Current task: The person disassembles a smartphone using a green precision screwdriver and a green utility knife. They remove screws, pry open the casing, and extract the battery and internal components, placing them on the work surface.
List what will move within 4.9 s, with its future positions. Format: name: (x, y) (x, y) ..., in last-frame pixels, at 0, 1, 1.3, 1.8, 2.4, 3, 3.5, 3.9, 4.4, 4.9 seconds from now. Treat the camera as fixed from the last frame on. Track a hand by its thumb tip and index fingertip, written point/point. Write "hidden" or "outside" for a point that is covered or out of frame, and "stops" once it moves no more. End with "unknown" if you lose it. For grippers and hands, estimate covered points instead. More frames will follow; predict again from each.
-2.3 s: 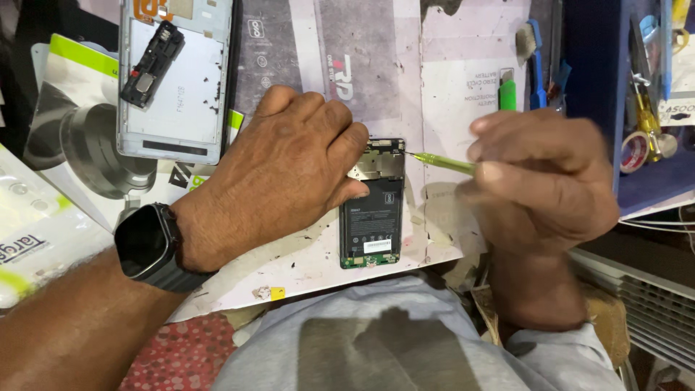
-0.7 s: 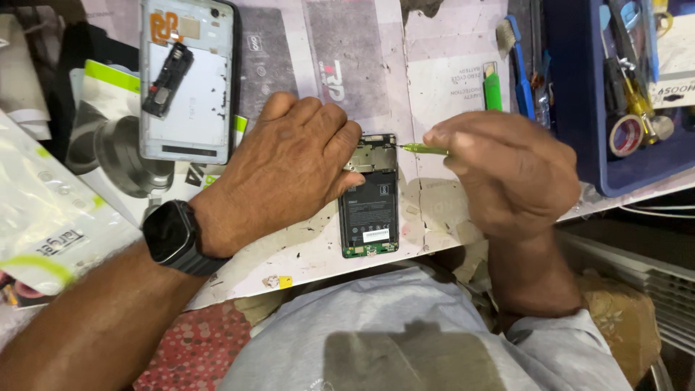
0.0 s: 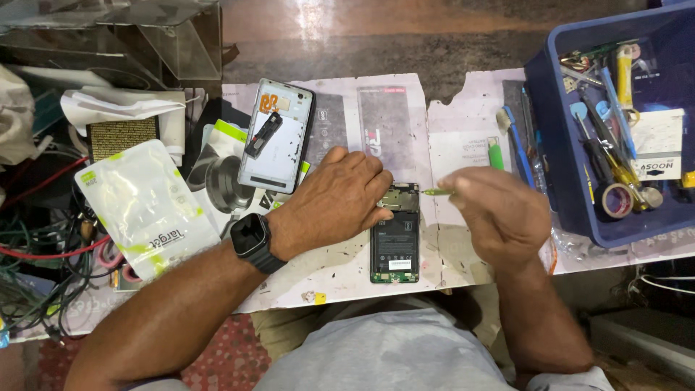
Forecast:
green precision screwdriver: (445, 192) (444, 191) (442, 190) (443, 191) (447, 184) (452, 182) (457, 174) (466, 171) (482, 170) (499, 172)
silver metal motherboard cover plate: (400, 198) (400, 198) (400, 198) (400, 198) (400, 198) (400, 198) (400, 198) (398, 184) (393, 183) (373, 167)
left hand: (388, 221)/(383, 186) (387, 218)/(385, 177) (387, 218)/(384, 177) (386, 218)/(382, 179) (385, 211)/(383, 172) (388, 209)/(384, 171) (389, 208)/(383, 169) (388, 209)/(382, 170) (389, 203)/(385, 165) (371, 180)/(367, 143)
right hand: (449, 195)/(457, 183) (448, 191)/(456, 182) (448, 198)/(457, 188) (450, 197)/(460, 186) (446, 192)/(465, 178) (442, 186)/(464, 166) (464, 177)/(472, 161) (483, 174)/(499, 154) (508, 170)/(534, 146) (530, 168)/(552, 148)

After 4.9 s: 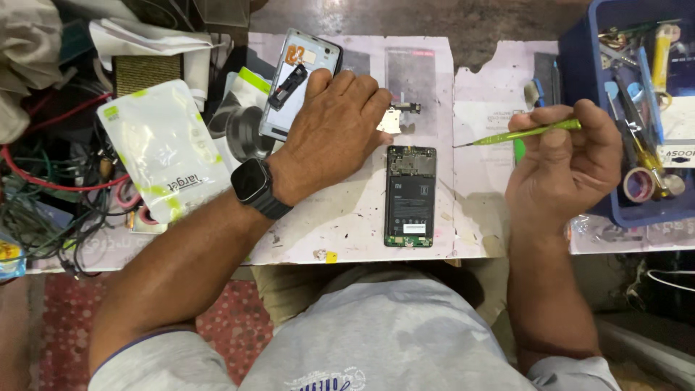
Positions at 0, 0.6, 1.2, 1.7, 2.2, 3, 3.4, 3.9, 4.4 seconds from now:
green precision screwdriver: (521, 134) (502, 131) (413, 101) (346, 45) (520, 116) (511, 166) (517, 161) (433, 192) (412, 178)
opened smartphone body: (410, 197) (410, 197) (410, 197) (410, 197) (410, 197) (410, 197) (410, 197) (410, 197) (399, 188)
black phone battery: (410, 206) (410, 206) (410, 206) (410, 206) (410, 206) (410, 206) (410, 206) (410, 206) (398, 199)
silver metal motherboard cover plate: (393, 117) (291, 69) (306, 78) (307, 73) (308, 68) hidden hidden hidden hidden
left hand: (388, 139)/(387, 99) (285, 85)/(279, 51) (304, 93)/(311, 78) (326, 97)/(320, 91) (290, 105)/(284, 100) (374, 191)/(381, 125) (378, 219)/(362, 178) (383, 256)/(362, 221) (379, 252)/(366, 225)
right hand: (555, 129)/(579, 108) (537, 121)/(553, 101) (447, 84)/(461, 52) (377, 25)/outside (564, 109)/(594, 80) (505, 165)/(532, 145) (520, 170)/(516, 157) (438, 185)/(428, 156) (415, 191)/(408, 156)

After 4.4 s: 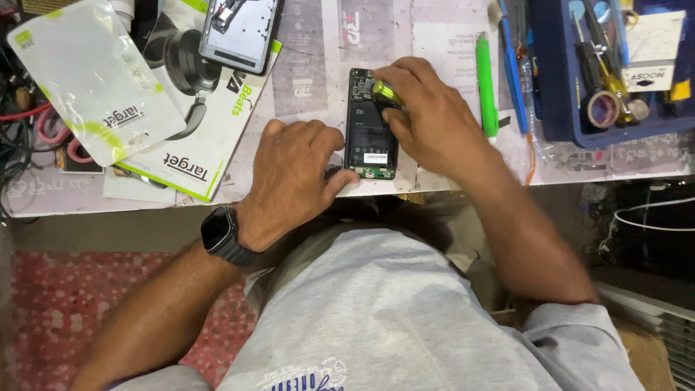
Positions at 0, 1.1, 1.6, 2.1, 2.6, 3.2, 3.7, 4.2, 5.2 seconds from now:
green precision screwdriver: (386, 93) (462, 31) (448, 108) (514, 70) stops
green utility knife: (486, 87) (486, 87) (486, 87) (494, 81) (445, 133) (515, 94) (473, 115) (596, 142) (496, 103)
opened smartphone body: (372, 124) (402, 111) (391, 93) (392, 96) (400, 99) (397, 92) (401, 94) (404, 106) (402, 115)
black phone battery: (371, 135) (401, 125) (391, 105) (391, 109) (397, 113) (396, 106) (398, 109) (400, 121) (397, 129)
left hand: (354, 180)/(340, 150) (390, 121)/(404, 105) (381, 88)/(403, 72) (383, 103)/(403, 73) (385, 107)/(405, 78) (385, 104)/(404, 73) (386, 106)/(402, 78) (387, 115)/(408, 91) (385, 121)/(416, 90)
right hand: (389, 118)/(382, 76) (425, 71)/(427, 35) (436, 117)/(450, 115) (489, 97)/(512, 67) (434, 129)/(450, 98) (499, 101)/(486, 82) (466, 114)/(460, 81) (571, 130)/(550, 86) (464, 88)/(466, 69)

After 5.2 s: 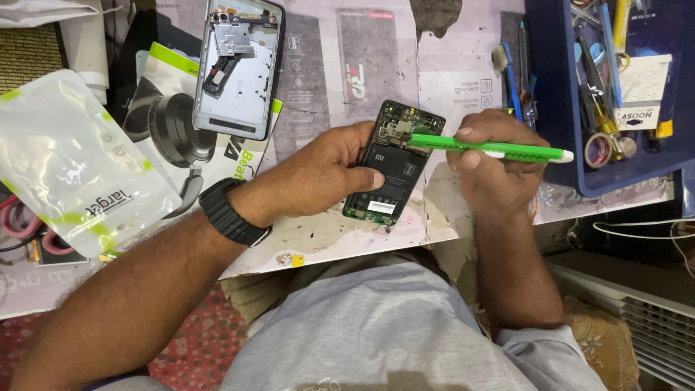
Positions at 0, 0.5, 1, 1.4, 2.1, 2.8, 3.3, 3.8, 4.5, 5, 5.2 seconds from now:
green utility knife: (489, 149) (497, 136) (472, 153) (472, 161) (473, 151) (499, 159) (492, 158) (495, 143) (496, 135) (504, 143) (513, 147)
right hand: (465, 154)/(467, 135) (487, 141)/(485, 122) (445, 158)/(452, 136) (445, 162)/(448, 146) (452, 160)/(456, 137) (478, 161)/(489, 145) (469, 159)/(474, 143) (479, 150)/(481, 133) (484, 140)/(481, 129) (487, 148)/(489, 133) (498, 154)/(499, 139)

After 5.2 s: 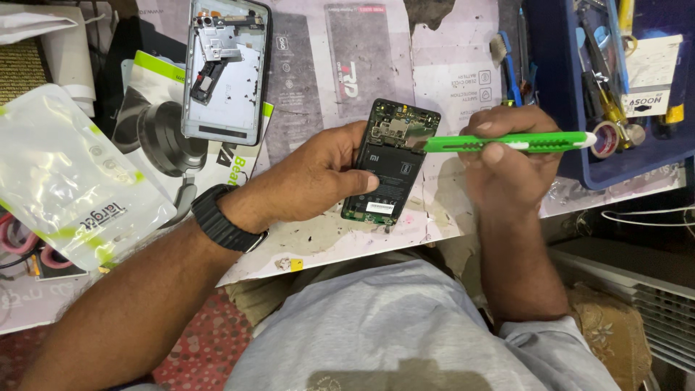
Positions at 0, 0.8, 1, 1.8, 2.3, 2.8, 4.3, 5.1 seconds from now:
green utility knife: (505, 142) (522, 152) (498, 202) (471, 222) (463, 223) (448, 226) (447, 170) (450, 181)
opened smartphone body: (390, 162) (361, 152) (353, 154) (358, 137) (354, 133) (351, 129) (349, 135) (348, 138)
black phone battery: (387, 179) (358, 166) (349, 167) (358, 155) (355, 151) (354, 146) (347, 151) (345, 155)
left hand: (375, 184)/(401, 150) (357, 127)/(386, 118) (353, 117)/(381, 117) (348, 122)/(389, 106) (344, 119)/(385, 104) (338, 115)/(374, 96) (325, 93)/(379, 119) (324, 90)/(378, 118)
right hand: (490, 150)/(491, 135) (519, 165)/(519, 132) (497, 212)/(488, 180) (456, 215)/(478, 204) (445, 214)/(465, 205) (432, 210)/(446, 201) (460, 162)/(449, 163) (462, 171)/(450, 176)

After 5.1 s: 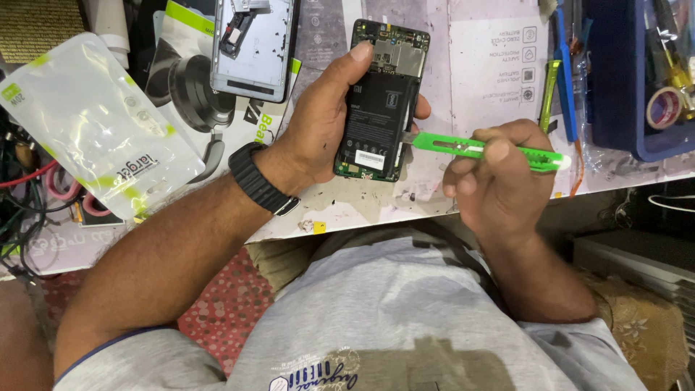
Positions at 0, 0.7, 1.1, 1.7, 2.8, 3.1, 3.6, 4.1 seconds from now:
green utility knife: (486, 152) (452, 160) (538, 143) (496, 91) stops
opened smartphone body: (382, 101) (393, 111) (394, 110) (390, 108) (389, 114) (391, 111) (395, 109) (397, 119)
black phone battery: (378, 119) (342, 120) (338, 112) (341, 110) (520, 119) (468, 148) (489, 139) (648, 57)
left hand: (361, 46)/(415, 81) (327, 26)/(432, 66) (316, 20)/(434, 60) (329, 24)/(419, 63) (341, 37)/(428, 73) (345, 30)/(431, 79) (348, 29)/(433, 77) (410, 70)/(437, 79)
right hand: (501, 142)/(487, 147) (449, 164)/(444, 151) (513, 138)/(534, 127) (397, 163)/(393, 133) (528, 174)/(545, 129) (508, 134)/(513, 145) (502, 121)/(525, 142) (611, 52)/(678, 37)

